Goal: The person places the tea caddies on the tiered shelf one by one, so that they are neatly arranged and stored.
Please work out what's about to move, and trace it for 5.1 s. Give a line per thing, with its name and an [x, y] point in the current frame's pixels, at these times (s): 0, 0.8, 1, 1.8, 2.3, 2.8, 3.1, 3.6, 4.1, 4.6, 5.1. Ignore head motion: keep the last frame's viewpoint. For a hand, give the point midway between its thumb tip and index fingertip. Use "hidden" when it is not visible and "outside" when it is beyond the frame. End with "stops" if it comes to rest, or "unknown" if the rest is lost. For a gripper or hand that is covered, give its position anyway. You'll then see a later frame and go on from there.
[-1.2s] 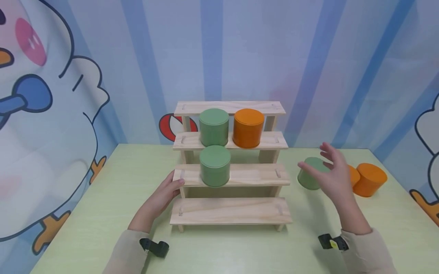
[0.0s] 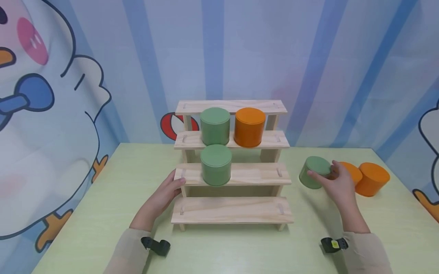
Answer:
green tea caddy: [315, 172] [313, 169] [313, 169] [312, 168] [312, 168] [313, 168] [318, 165] [325, 163] [324, 161] [310, 160] [291, 160]
right hand: [313, 163] [310, 158] [309, 158] [307, 157] [306, 156] [309, 155] [313, 153] [318, 149] [320, 147] [306, 145] [287, 146]

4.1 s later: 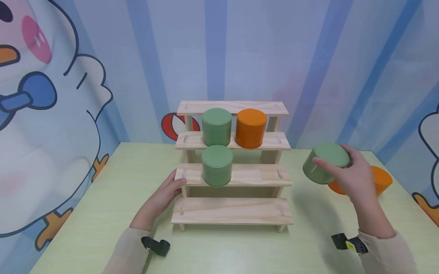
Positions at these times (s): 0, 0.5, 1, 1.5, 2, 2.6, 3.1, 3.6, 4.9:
green tea caddy: [325, 163] [311, 162] [291, 161] [275, 162] [263, 163] [257, 164] stops
right hand: [320, 149] [307, 147] [288, 147] [271, 149] [259, 151] [251, 151] [249, 153] [249, 153] [265, 150]

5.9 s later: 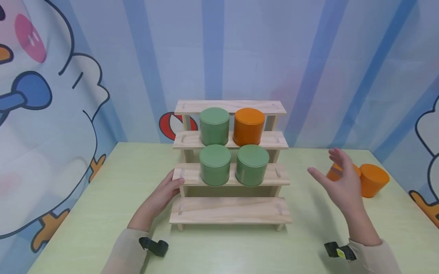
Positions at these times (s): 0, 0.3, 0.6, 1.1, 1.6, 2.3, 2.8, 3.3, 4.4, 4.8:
right hand: [315, 155] [324, 156] [331, 157] [339, 162] [342, 167] [342, 165] [338, 164] [337, 164] [338, 161] [339, 159]

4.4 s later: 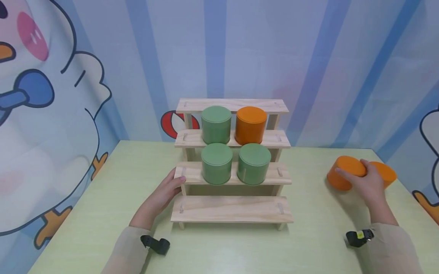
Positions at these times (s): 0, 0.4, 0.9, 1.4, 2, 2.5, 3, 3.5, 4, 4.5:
orange tea caddy: [346, 174] [347, 171] [347, 173] [341, 179] [315, 186] [285, 194] [259, 198] [237, 199] [225, 202] [220, 203]
right hand: [341, 161] [341, 158] [342, 160] [335, 164] [309, 173] [278, 181] [252, 186] [232, 189] [221, 190] [216, 192]

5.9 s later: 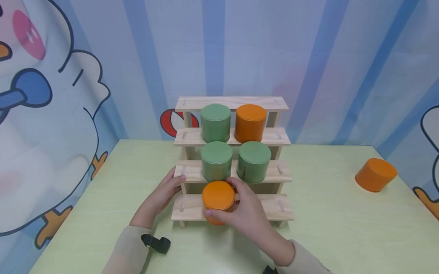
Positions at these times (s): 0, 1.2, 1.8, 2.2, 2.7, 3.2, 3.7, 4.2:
right hand: [217, 190] [298, 167] [343, 153] [357, 152] [367, 152] [374, 155] [376, 161] [375, 164]

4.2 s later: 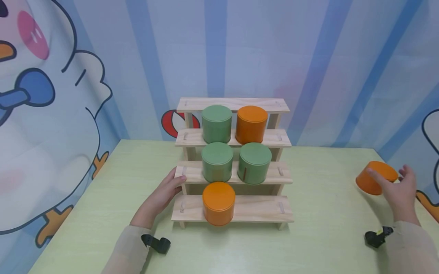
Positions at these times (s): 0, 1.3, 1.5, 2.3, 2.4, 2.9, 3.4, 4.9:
orange tea caddy: [377, 178] [376, 178] [375, 177] [371, 167] [369, 167] [353, 166] [327, 176] [263, 199]
right hand: [376, 166] [371, 169] [371, 168] [363, 158] [360, 158] [346, 157] [323, 166] [260, 187]

